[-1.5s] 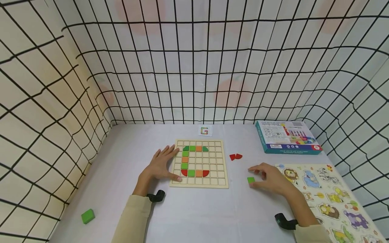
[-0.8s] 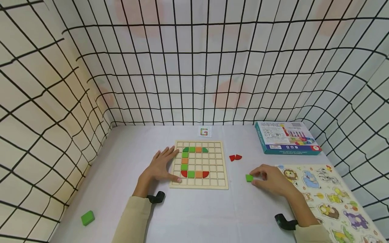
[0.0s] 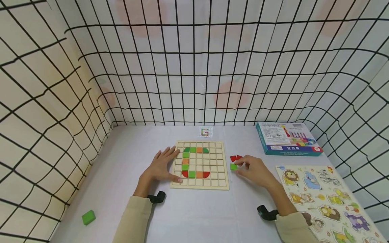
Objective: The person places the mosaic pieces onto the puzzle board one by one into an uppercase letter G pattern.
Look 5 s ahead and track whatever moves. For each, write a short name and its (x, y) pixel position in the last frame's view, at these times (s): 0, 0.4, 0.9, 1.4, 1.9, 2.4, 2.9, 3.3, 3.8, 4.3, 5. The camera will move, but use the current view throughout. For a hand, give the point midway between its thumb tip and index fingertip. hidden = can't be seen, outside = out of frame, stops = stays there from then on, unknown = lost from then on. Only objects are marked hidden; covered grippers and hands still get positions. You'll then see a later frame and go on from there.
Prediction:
light green square mosaic tile: (233, 167) (224, 164) (215, 165) (208, 166) stops
right hand: (238, 168) (228, 165) (218, 166) (212, 166) (210, 167) (210, 167) (216, 164) (231, 160) (241, 157) stops

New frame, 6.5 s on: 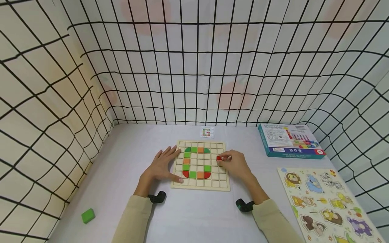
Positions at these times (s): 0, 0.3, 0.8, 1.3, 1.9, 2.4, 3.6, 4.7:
red quarter-circle mosaic tile: (219, 158) (213, 158) (208, 160) stops
right hand: (220, 159) (214, 160) (209, 161) (209, 161) (218, 158) (233, 158) (237, 159) (235, 157)

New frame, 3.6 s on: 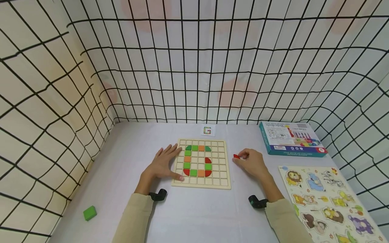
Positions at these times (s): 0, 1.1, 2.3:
red quarter-circle mosaic tile: (236, 157) (231, 155) (202, 159)
right hand: (238, 158) (236, 155) (206, 160)

